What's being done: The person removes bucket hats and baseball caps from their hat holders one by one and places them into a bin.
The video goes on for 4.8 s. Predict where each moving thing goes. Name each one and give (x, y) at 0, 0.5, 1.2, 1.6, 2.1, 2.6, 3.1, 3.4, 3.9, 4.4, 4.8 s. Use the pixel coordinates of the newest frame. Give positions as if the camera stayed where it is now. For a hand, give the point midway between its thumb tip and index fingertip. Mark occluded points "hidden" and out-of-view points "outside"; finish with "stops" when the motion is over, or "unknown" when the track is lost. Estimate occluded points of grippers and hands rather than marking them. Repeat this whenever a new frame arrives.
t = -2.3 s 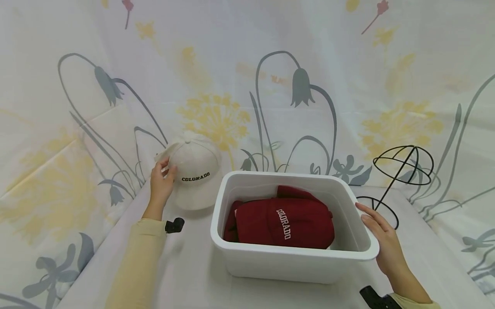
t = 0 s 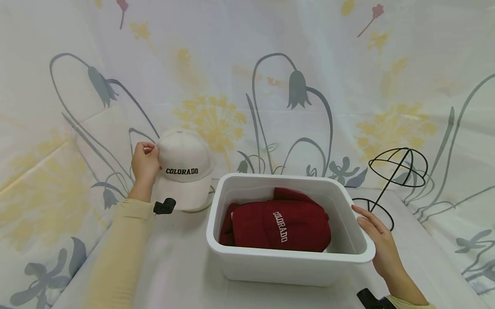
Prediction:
left hand: (158, 147) (156, 145) (150, 145) (158, 136) (157, 132) (152, 149) (157, 163) (159, 168) (166, 178) (161, 174) (158, 163)

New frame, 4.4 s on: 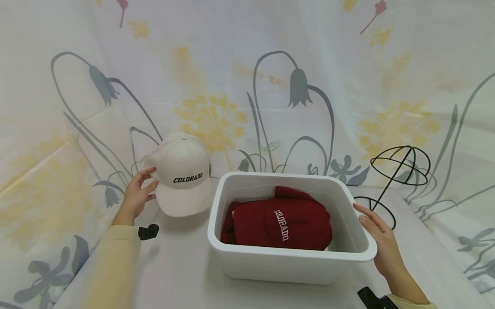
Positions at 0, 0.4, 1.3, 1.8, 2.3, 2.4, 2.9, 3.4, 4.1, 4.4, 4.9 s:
white Colorado baseball cap: (182, 173) (183, 164) (205, 148) (210, 130) (225, 133) (232, 138) (264, 173) (280, 200) (294, 214) (294, 214) (305, 216)
left hand: (162, 173) (159, 161) (190, 138) (187, 126) (195, 124) (201, 126) (231, 145) (263, 162) (276, 180) (274, 182) (293, 219)

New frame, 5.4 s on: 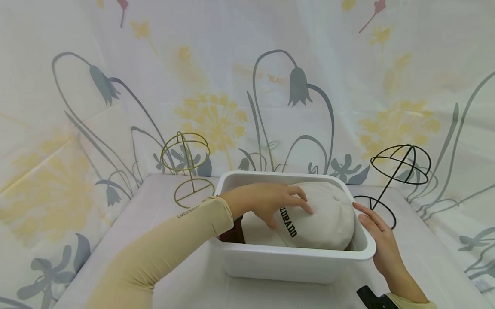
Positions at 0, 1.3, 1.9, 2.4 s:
white Colorado baseball cap: (307, 221) (300, 222) (292, 221) (292, 221)
left hand: (295, 221) (281, 227) (278, 210) unknown

